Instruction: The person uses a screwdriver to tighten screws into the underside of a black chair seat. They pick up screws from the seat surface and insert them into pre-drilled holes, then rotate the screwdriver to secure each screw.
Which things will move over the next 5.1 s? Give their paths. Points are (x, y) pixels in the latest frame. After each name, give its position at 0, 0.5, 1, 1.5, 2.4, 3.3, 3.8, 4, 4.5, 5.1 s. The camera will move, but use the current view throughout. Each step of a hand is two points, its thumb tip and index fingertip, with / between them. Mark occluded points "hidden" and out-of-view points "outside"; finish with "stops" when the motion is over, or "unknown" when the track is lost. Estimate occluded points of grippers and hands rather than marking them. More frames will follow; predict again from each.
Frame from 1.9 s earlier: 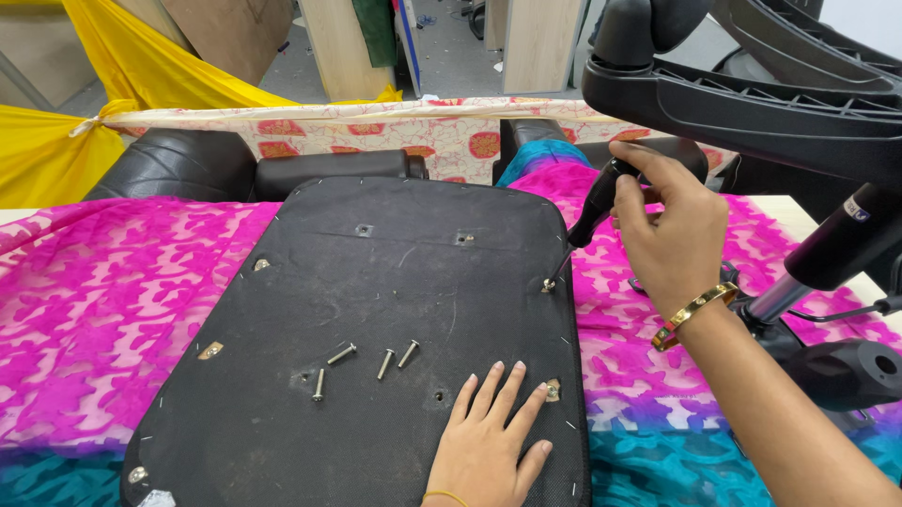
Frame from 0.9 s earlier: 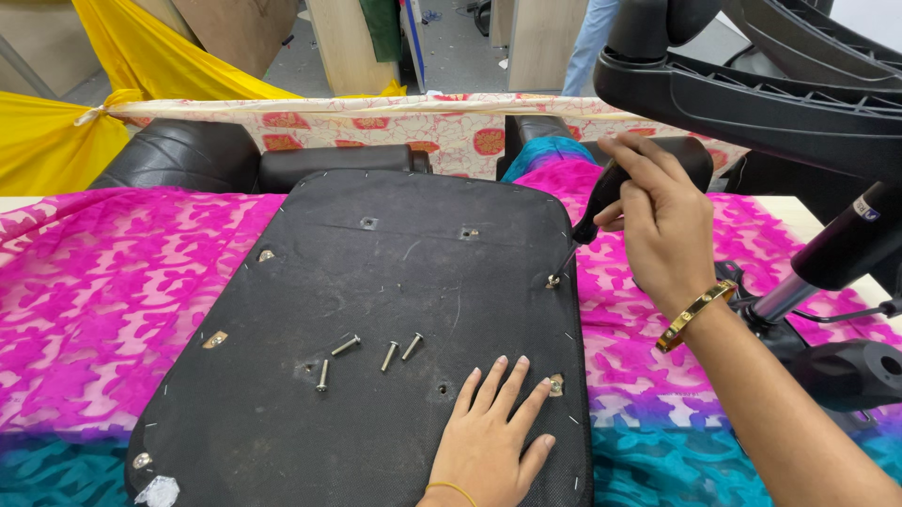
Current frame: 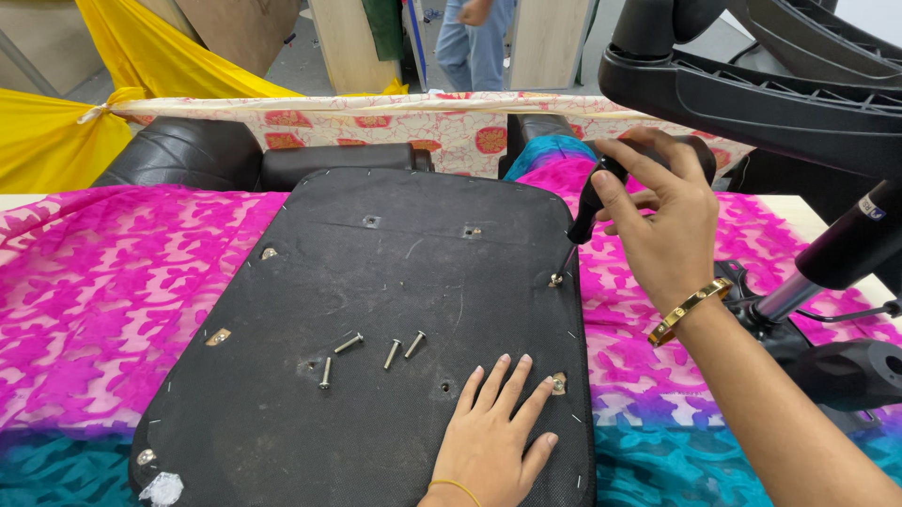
black-handled screwdriver: (588, 217) (590, 215) (596, 212) (597, 210) (594, 217) (604, 223) (610, 194) (613, 204) stops
left hand: (553, 440)/(547, 378) (552, 440)/(547, 377) (553, 439)/(548, 378) (552, 440)/(547, 379) (551, 440)/(545, 379) (569, 403)/(548, 330) (613, 218)/(603, 165) (625, 222)/(602, 161) (636, 218)/(599, 157) (636, 223)/(613, 167)
right hand: (603, 176)/(602, 139) (598, 171)/(618, 144) (612, 166)/(622, 127) (624, 176)/(623, 126) (596, 167)/(647, 152) (597, 180)/(634, 167) (621, 198)/(616, 153) (607, 206)/(623, 166) (615, 196)/(630, 159) (627, 194)/(653, 168)

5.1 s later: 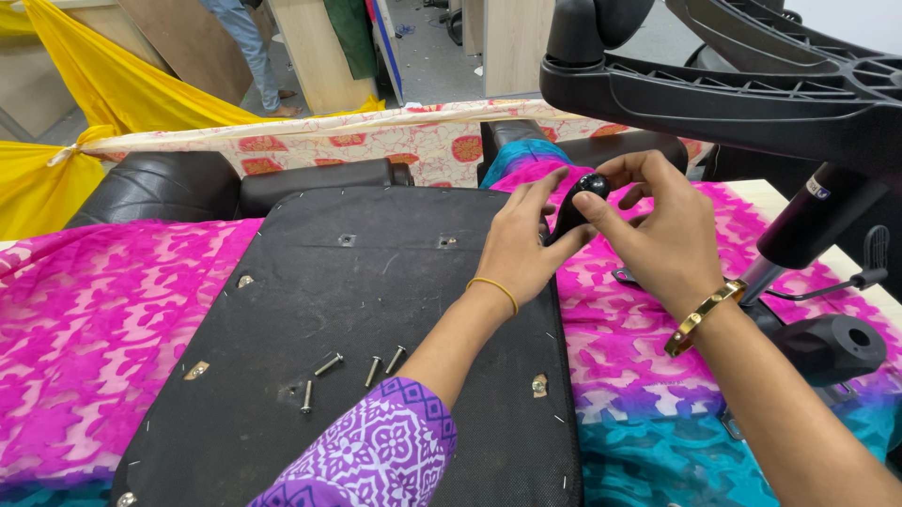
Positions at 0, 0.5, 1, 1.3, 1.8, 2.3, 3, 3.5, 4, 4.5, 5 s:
black-handled screwdriver: (571, 214) (565, 221) (561, 224) (553, 221) (558, 223) (560, 220) (559, 223) (558, 223) (563, 225) stops
left hand: (591, 228)/(566, 174) (595, 228)/(568, 184) (580, 239)/(566, 199) (581, 228)/(560, 195) (589, 232)/(567, 201) (586, 231)/(564, 202) (577, 239)/(562, 212) stops
right hand: (579, 200)/(603, 173) (566, 203)/(580, 174) (554, 216)/(574, 178) (569, 223)/(562, 182) (566, 219)/(564, 187) (561, 217)/(570, 177) (541, 208)/(581, 176) (550, 205)/(582, 174) (551, 209)/(593, 178) (553, 207)/(582, 182) (550, 205)/(596, 183)

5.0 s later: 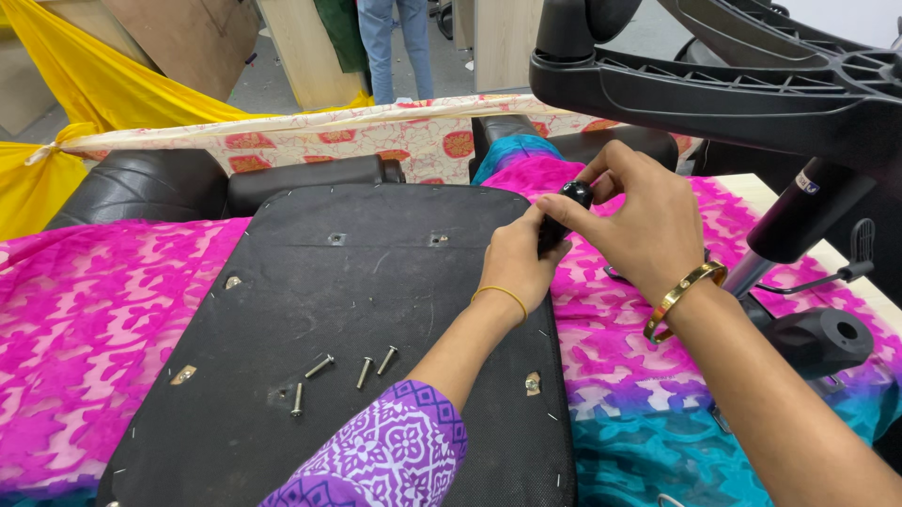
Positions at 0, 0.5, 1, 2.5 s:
right hand: (542, 204)/(588, 181) (546, 204)/(582, 179) (537, 203)/(570, 175) (543, 204)/(585, 182)

